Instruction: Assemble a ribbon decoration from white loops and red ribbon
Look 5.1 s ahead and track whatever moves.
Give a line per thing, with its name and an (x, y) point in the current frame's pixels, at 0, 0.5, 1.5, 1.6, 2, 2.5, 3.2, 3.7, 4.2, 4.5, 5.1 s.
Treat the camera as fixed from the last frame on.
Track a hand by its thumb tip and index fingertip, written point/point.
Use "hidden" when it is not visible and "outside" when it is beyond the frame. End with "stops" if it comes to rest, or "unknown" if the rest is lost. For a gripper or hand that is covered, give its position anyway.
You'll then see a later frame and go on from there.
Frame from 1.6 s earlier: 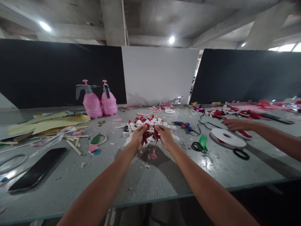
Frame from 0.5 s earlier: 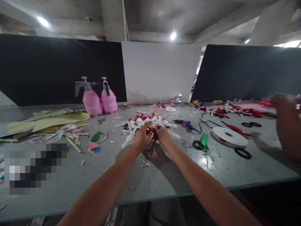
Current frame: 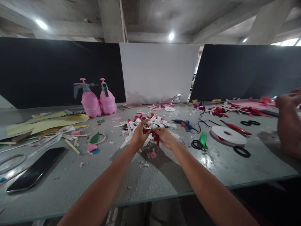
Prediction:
red ribbon strip: (153, 134) (150, 134) (153, 131) (153, 131) (150, 128) (150, 128) (151, 127) (151, 126) (151, 125) (149, 128) (149, 131)
left hand: (151, 132)/(150, 121) (147, 129)/(145, 126) (148, 128)/(148, 128) (148, 128)/(148, 128) (146, 125)/(145, 127) (147, 126)/(145, 129) (150, 128)/(148, 130) (144, 127)/(144, 127) (152, 129)/(151, 129) (149, 126)/(148, 128) (148, 126)/(147, 128)
right hand: (151, 128)/(151, 133) (150, 130)/(150, 132) (153, 127)/(153, 127) stops

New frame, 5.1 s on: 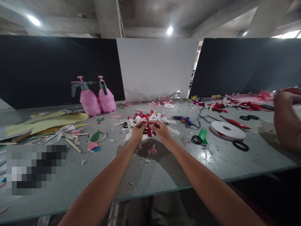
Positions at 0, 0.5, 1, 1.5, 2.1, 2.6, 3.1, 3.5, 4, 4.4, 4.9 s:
red ribbon strip: (149, 128) (149, 127) (149, 125) (149, 124) (149, 119) (151, 128) (146, 141) (146, 127) (144, 114) (144, 116) (142, 134)
left hand: (148, 123)/(146, 125) (145, 122)/(145, 122) (145, 121)/(143, 122) (145, 122)/(144, 123) (144, 116)/(147, 117) (141, 129)/(142, 134) (138, 139)/(141, 140) (133, 141)/(128, 140) (141, 116)/(140, 125) (137, 114)/(136, 123) (131, 120)/(133, 119)
right hand: (151, 125)/(149, 125) (153, 125)/(150, 125) (151, 127)/(151, 120) (155, 122)/(153, 122) (154, 108)/(154, 107) (176, 119)/(173, 118) (165, 136)/(158, 134) (149, 123)/(150, 134) (149, 108)/(150, 116) (159, 111)/(158, 115) (156, 115)/(154, 122)

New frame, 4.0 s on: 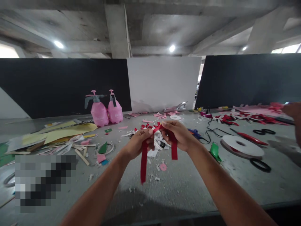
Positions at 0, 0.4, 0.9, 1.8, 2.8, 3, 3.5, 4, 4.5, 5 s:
red ribbon strip: (157, 129) (155, 129) (152, 148) (151, 139) (150, 141) (150, 143) (152, 142) (156, 144) (156, 146) (154, 149)
left hand: (154, 130)/(152, 139) (147, 127)/(146, 136) (140, 133)/(143, 132) (150, 136)/(148, 134) (142, 135)/(144, 134) (143, 134)/(144, 136) (152, 142)/(149, 134) (154, 144)/(153, 134) (153, 143)/(153, 135) (152, 143)/(151, 136)
right hand: (161, 123)/(162, 130) (169, 124)/(168, 128) (165, 128)/(164, 135) (154, 138)/(153, 138) (162, 133)/(161, 134) (158, 135)/(158, 136) (153, 140)/(152, 140) (156, 138)/(155, 139) (153, 139)/(154, 143) (153, 147)/(153, 148)

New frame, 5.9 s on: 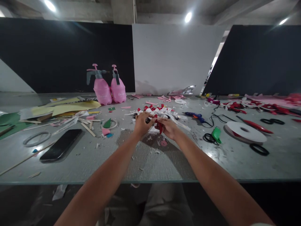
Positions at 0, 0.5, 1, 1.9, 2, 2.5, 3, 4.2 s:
red ribbon strip: (158, 124) (158, 121) (156, 119) (156, 116) (158, 118) (157, 116) (154, 117) (155, 120)
left hand: (155, 119)/(154, 118) (150, 116)/(151, 117) (151, 116)/(152, 114) (148, 113)/(151, 113) (154, 116)/(153, 117) (153, 115)/(151, 115) (156, 120)/(154, 115) (153, 115)/(150, 119)

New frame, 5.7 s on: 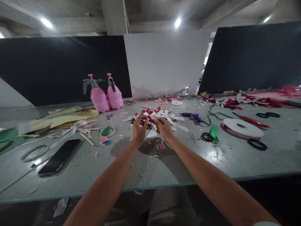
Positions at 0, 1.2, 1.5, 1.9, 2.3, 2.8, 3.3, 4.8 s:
right hand: (154, 119)/(154, 122) (150, 124)/(150, 123) stops

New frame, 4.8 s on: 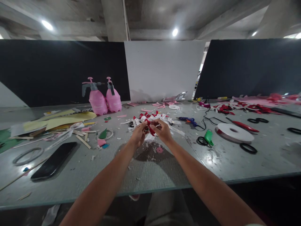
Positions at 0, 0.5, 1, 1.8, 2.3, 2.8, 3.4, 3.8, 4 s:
right hand: (150, 126)/(150, 124) (150, 129)/(150, 119) (148, 129)/(148, 125) (154, 123)/(152, 122) (155, 122)/(154, 120) (154, 123)/(154, 126) (150, 127)/(151, 130) (151, 127)/(151, 129) (152, 127)/(151, 126)

